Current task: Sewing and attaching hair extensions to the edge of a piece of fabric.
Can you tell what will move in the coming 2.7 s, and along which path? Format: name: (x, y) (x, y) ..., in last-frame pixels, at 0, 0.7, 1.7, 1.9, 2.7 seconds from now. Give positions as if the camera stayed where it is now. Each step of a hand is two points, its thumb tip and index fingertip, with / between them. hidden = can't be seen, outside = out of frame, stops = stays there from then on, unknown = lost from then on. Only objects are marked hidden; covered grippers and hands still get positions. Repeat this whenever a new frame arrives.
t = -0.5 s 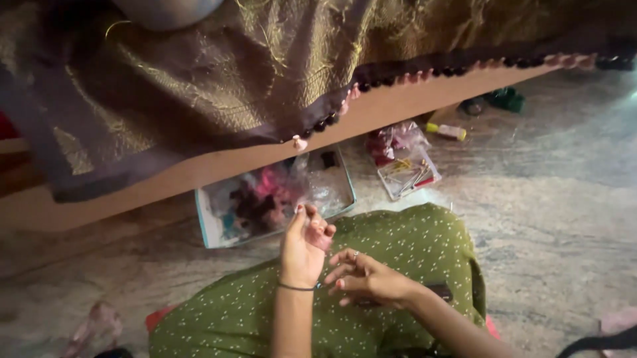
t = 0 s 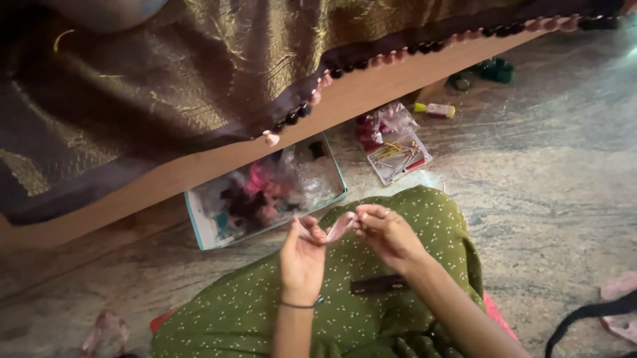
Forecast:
pink thread bundle: (336, 228) (391, 217) (431, 219) (428, 220) (419, 228)
dark comb: (381, 285) (381, 285) (452, 238) (466, 227) hidden
left hand: (292, 223)/(303, 221) (375, 225)/(381, 223) (398, 231)/(402, 232) (399, 234)/(405, 235) (388, 240)/(386, 236)
right hand: (364, 218)/(355, 208) (390, 257)/(386, 250) (461, 231)/(454, 222) (462, 236)/(455, 230) (465, 236)/(461, 227)

